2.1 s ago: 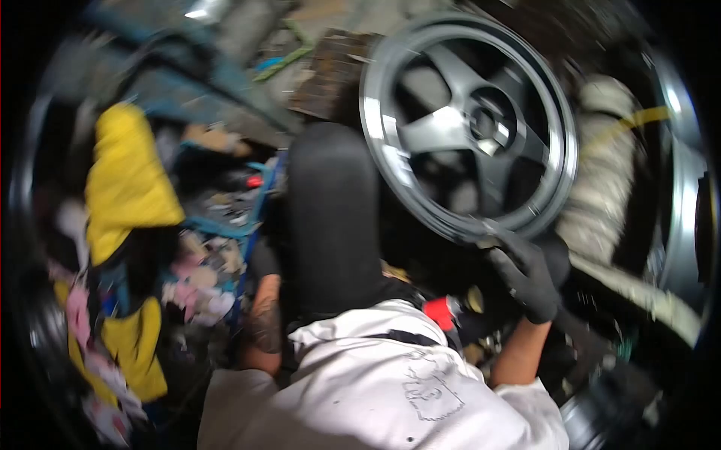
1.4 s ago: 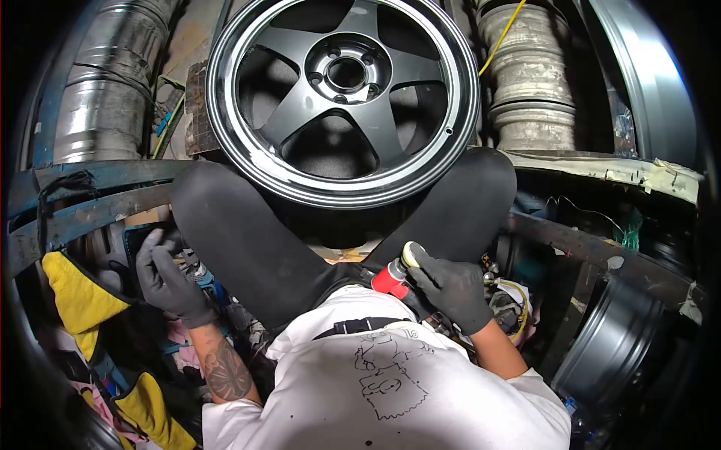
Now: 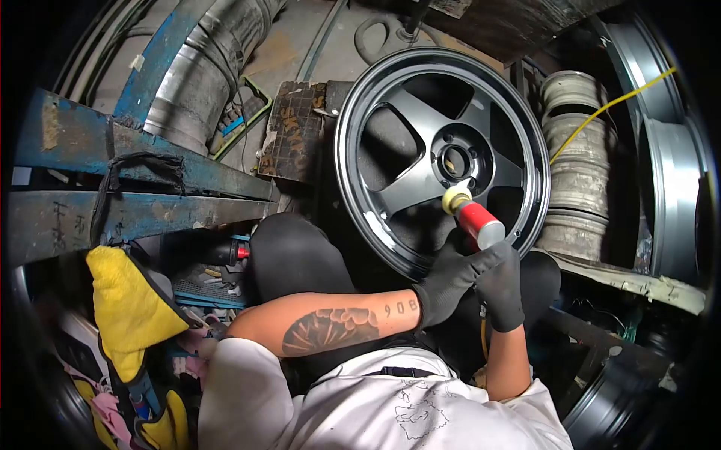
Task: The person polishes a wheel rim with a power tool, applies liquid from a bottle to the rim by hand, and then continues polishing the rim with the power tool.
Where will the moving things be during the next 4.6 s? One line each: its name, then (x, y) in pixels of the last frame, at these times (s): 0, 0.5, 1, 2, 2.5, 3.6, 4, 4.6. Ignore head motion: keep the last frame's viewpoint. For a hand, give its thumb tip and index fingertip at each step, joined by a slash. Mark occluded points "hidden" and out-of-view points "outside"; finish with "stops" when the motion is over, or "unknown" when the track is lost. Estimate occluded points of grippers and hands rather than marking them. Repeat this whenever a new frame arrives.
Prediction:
red pneumatic polisher: (475, 223) (396, 210) (382, 213) (494, 239) (498, 224) (517, 272) (507, 273) (519, 281)
left hand: (500, 247)/(491, 240) (452, 235)/(456, 232) (435, 242)/(443, 237) (521, 280)/(521, 273) (513, 263)/(515, 249) (495, 217)/(492, 229) (483, 210)/(487, 234) (464, 163)/(468, 161)
right hand: (467, 256)/(474, 234) (394, 244)/(402, 217) (383, 247)/(390, 222) (551, 321)/(564, 265) (514, 317)/(532, 257) (474, 271)/(500, 255) (466, 271)/(494, 258) (479, 277)/(505, 265)

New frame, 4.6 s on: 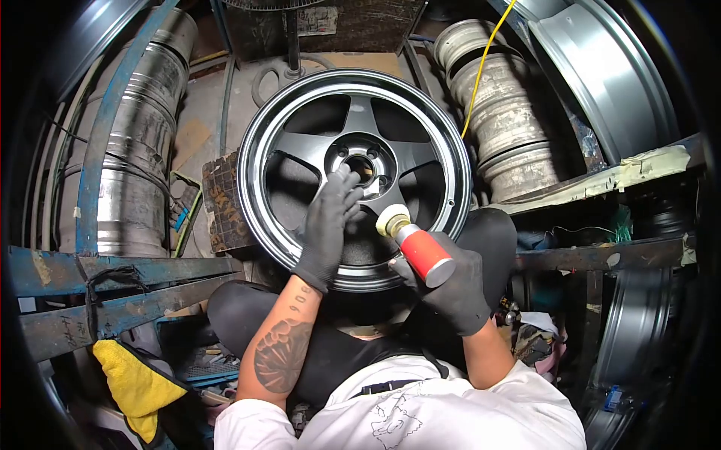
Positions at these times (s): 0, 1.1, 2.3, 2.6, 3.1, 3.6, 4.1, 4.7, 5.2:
red pneumatic polisher: (421, 253) (470, 208) (462, 207) (447, 214) (415, 251) (410, 249) (419, 240) (414, 238) (409, 233)
left hand: (328, 175)/(347, 168) (430, 275)/(424, 253) (428, 276)/(421, 259) (420, 244)/(405, 220) (374, 203)/(394, 201) (385, 210)/(398, 209) (338, 182)/(366, 171) (329, 182)/(366, 176) (329, 183)/(362, 176)
right hand: (389, 266)/(415, 244) (474, 202)/(453, 201) (459, 201)/(444, 204) (423, 221)/(425, 217) (385, 272)/(413, 234) (383, 269)/(409, 233) (390, 256)/(414, 227) (386, 257)/(413, 230) (382, 252)/(408, 224)

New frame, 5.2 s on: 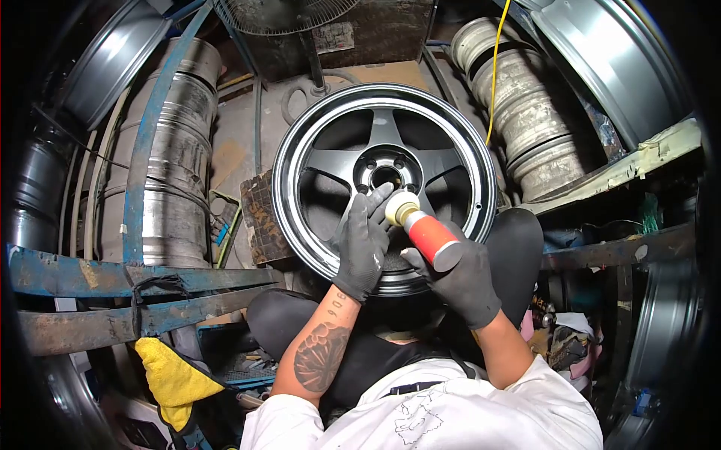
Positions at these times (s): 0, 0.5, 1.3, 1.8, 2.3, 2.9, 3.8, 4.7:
red pneumatic polisher: (429, 237) (425, 238) (404, 233) (419, 244) (417, 236) (430, 223) (367, 267) (364, 268)
left hand: (354, 195)/(386, 186) (366, 206)/(399, 203) (344, 208)/(376, 200) (377, 199)/(409, 200) (355, 189)/(384, 175) (359, 208)/(400, 198) (387, 268)/(409, 262) (379, 267)/(402, 259)
right hand: (403, 256)/(428, 229) (400, 255)/(424, 230) (398, 268)/(398, 232) (410, 274)/(416, 233) (411, 257)/(414, 227) (417, 255)/(424, 224) (375, 283)/(371, 266) (378, 287)/(370, 264)

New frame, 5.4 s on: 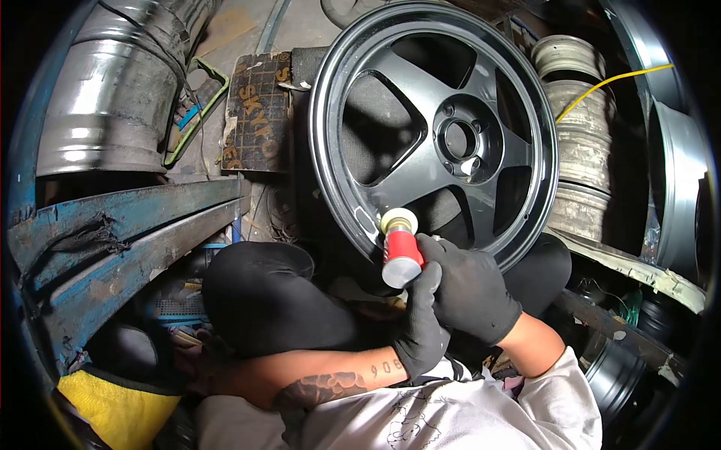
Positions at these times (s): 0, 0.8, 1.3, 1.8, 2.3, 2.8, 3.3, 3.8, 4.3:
red pneumatic polisher: (402, 251) (388, 228) (377, 212) (376, 216) (382, 224) (398, 236) (415, 242) (454, 240) (450, 236)
left hand: (424, 254)/(436, 244) (420, 245)/(433, 236) (405, 216)/(428, 207) (396, 224)/(418, 210) (403, 240)/(421, 227) (423, 247)/(450, 238) (461, 261)/(470, 255) (498, 269)/(493, 257) (491, 252)/(497, 266)
right hand: (417, 276)/(422, 243) (411, 259)/(408, 235) (404, 242)/(396, 210) (402, 243)/(399, 213) (405, 252)/(401, 221) (418, 265)/(416, 240) (422, 271)/(422, 245) (455, 280)/(445, 245) (457, 263)/(444, 254)

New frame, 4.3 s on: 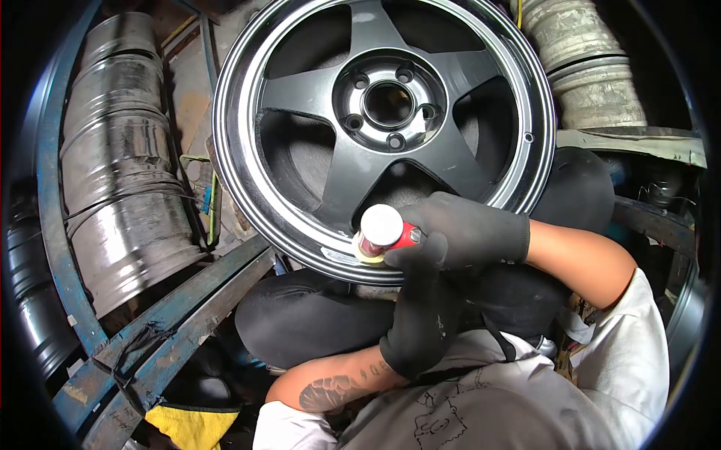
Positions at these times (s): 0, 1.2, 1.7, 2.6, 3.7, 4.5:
red pneumatic polisher: (384, 233) (380, 248) (372, 257) (379, 239) stops
left hand: (431, 237)/(482, 234) (429, 250)/(465, 230) (406, 271)/(443, 250) (453, 299)/(474, 272) (446, 291)/(439, 257) (453, 297)/(457, 259)
right hand: (401, 262)/(399, 249) (403, 278)/(392, 252) (400, 287)/(383, 267) (386, 271)/(383, 247) (385, 270)/(383, 248) (383, 277)/(384, 253)

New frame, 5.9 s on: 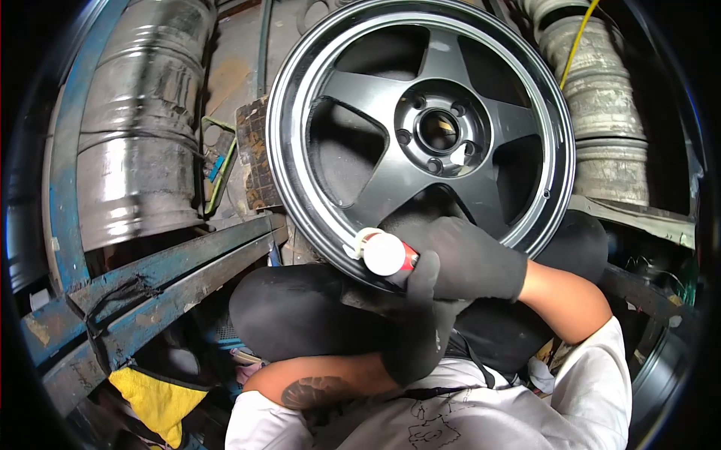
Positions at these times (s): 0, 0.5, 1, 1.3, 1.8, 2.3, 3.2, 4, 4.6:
red pneumatic polisher: (384, 252) (384, 240) (375, 252) (385, 239) (371, 235) (385, 251) (349, 234) (421, 259) (367, 256)
left hand: (450, 317)/(468, 291) (445, 290)/(465, 291) (416, 261)/(456, 242) (420, 262)/(459, 251) (414, 260)/(439, 237) (457, 283)/(473, 274) (459, 294)/(438, 249) (459, 272)/(471, 260) unknown
right hand: (404, 278)/(402, 256) (399, 267)/(396, 252) (395, 281)/(399, 264) (405, 265)/(404, 253) (382, 261)/(388, 243) (401, 275)/(401, 254) (366, 263)/(367, 237) (452, 279)/(447, 260) (403, 284)/(402, 262)

